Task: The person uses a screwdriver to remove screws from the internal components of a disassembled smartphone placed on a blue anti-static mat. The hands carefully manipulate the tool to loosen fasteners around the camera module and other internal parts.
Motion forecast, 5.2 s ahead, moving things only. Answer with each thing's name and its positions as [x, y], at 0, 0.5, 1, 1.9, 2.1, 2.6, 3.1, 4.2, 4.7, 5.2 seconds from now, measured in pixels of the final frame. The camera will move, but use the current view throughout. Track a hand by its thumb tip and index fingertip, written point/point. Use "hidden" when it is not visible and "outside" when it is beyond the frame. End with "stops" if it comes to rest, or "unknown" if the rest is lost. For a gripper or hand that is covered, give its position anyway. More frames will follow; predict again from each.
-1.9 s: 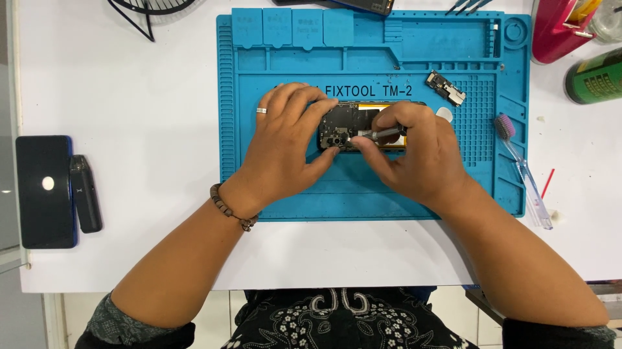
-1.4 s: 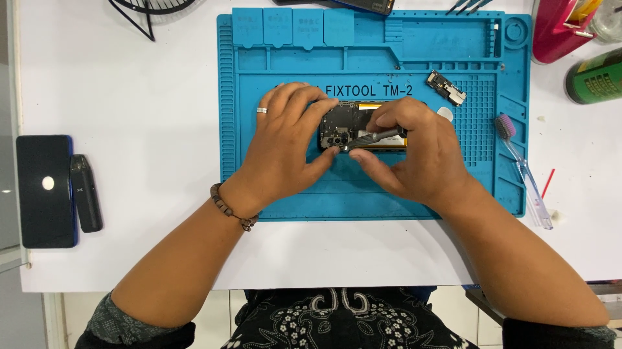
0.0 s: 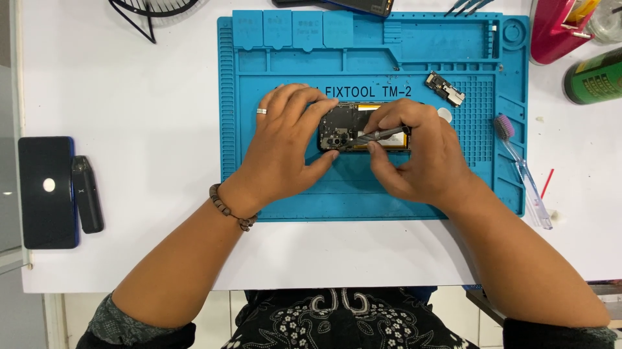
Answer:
silver precision screwdriver: [379, 135] [398, 119] [522, 62] [432, 99] [405, 104] [389, 121] [381, 125] [370, 127] [376, 128] [378, 127]
left hand: [339, 153]/[336, 102] [343, 145]/[340, 128] [360, 105]/[353, 109] [341, 151]/[346, 83] [335, 158]/[338, 87] [331, 162]/[340, 103] [334, 166]/[342, 106] [334, 164]/[331, 145] stops
right hand: [373, 142]/[386, 124] [390, 122]/[420, 104] [522, 56]/[567, 48] [422, 102]/[452, 85] [396, 104]/[421, 89] [384, 121]/[404, 99] [374, 127]/[390, 103] [359, 134]/[365, 106] [355, 132]/[374, 109] [355, 138]/[377, 100]

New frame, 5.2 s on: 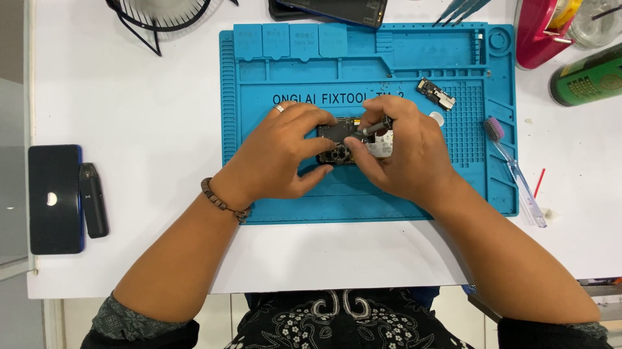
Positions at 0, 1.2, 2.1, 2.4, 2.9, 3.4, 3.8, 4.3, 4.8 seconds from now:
right hand: [350, 142]/[370, 104] [362, 141]/[363, 123] [350, 146]/[367, 119] [354, 140]/[365, 125] [348, 139]/[370, 121] [347, 144]/[370, 118] [369, 147]/[363, 121] [360, 139]/[367, 123] [354, 136]/[371, 119]

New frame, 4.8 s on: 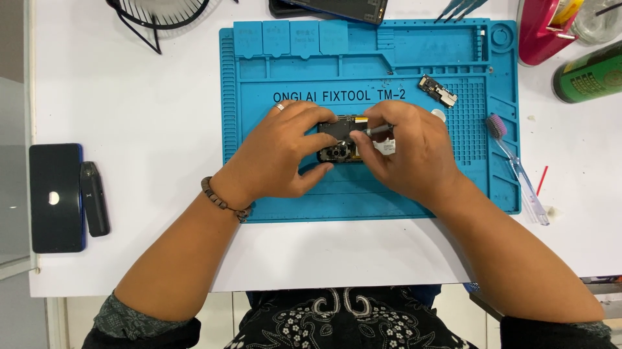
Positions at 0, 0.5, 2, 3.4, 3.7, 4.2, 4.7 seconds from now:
right hand: [355, 134]/[372, 116] [348, 140]/[371, 112] [356, 136]/[366, 115] [357, 137]/[365, 117] [348, 147]/[365, 116] [361, 143]/[363, 124] [355, 135]/[369, 115]

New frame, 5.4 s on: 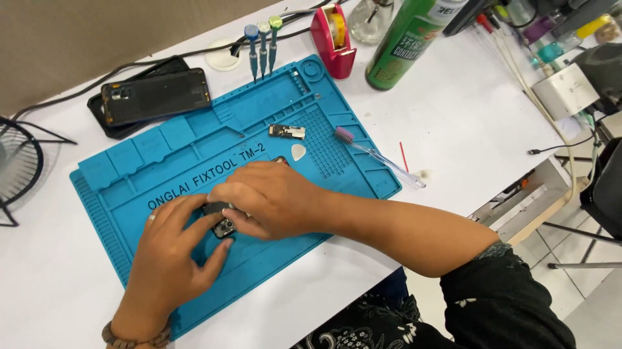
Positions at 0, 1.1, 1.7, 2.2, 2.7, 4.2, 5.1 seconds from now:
left hand: [229, 239]/[225, 213] [229, 240]/[226, 213] [229, 238]/[227, 211] [223, 238]/[218, 211] [223, 237]/[218, 215] [221, 236]/[213, 202] [223, 236]/[214, 206]
right hand: [225, 211]/[211, 195] [220, 221]/[217, 197] [218, 230]/[217, 204] [234, 206]/[218, 201] [219, 212]/[215, 207] [224, 216]/[215, 209] [223, 213]/[220, 197]

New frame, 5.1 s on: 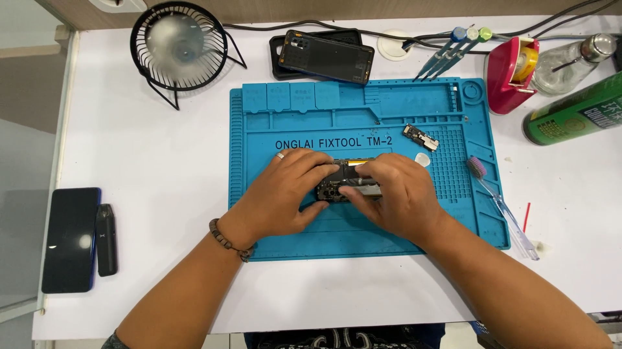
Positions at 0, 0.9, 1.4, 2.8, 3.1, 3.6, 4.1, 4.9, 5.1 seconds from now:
silver precision screwdriver: [360, 181] [365, 178] [373, 172] [464, 140] [440, 147] [426, 145] [421, 148] [439, 142] [439, 142]
left hand: [327, 203]/[336, 172] [327, 202]/[334, 175] [330, 191]/[333, 174] [351, 133]/[351, 136] [332, 192]/[333, 166] [328, 207]/[331, 161] [330, 211]/[333, 169] [331, 214]/[334, 178] [332, 212]/[334, 178]
right hand: [346, 183]/[358, 168] [353, 178]/[358, 164] [368, 171]/[381, 154] [458, 134]/[492, 122] [435, 144]/[462, 127] [425, 138]/[453, 125] [418, 142]/[445, 131] [434, 135]/[463, 121] [436, 135]/[463, 121]

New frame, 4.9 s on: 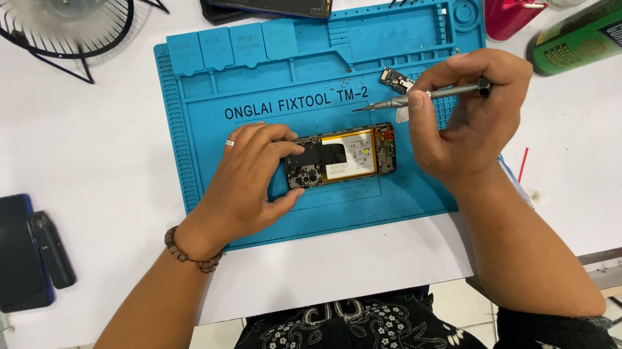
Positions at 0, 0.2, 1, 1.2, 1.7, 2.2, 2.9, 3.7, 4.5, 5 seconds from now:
silver precision screwdriver: [424, 96] [424, 97] [425, 96] [445, 88] [461, 83] [448, 90] [389, 120] [321, 150] [297, 148] [294, 149]
opened smartphone with exposed battery: [339, 156] [339, 155] [340, 156] [340, 155] [340, 156] [341, 156] [338, 158] [331, 159] stops
left hand: [304, 191]/[300, 151] [304, 189]/[300, 150] [304, 189]/[300, 147] [306, 188]/[300, 147] [307, 190]/[303, 142] [307, 190]/[303, 143] [307, 193]/[302, 141] [301, 194]/[294, 140] [287, 185]/[271, 164] [277, 174]/[274, 165]
right hand: [419, 86]/[456, 64] [420, 87]/[456, 65] [420, 86]/[456, 68] [441, 75]/[484, 58] [457, 66]/[505, 52] [450, 79]/[488, 56] [391, 117]/[417, 95] [312, 154]/[319, 132] [286, 152]/[291, 138] [272, 159]/[296, 140]

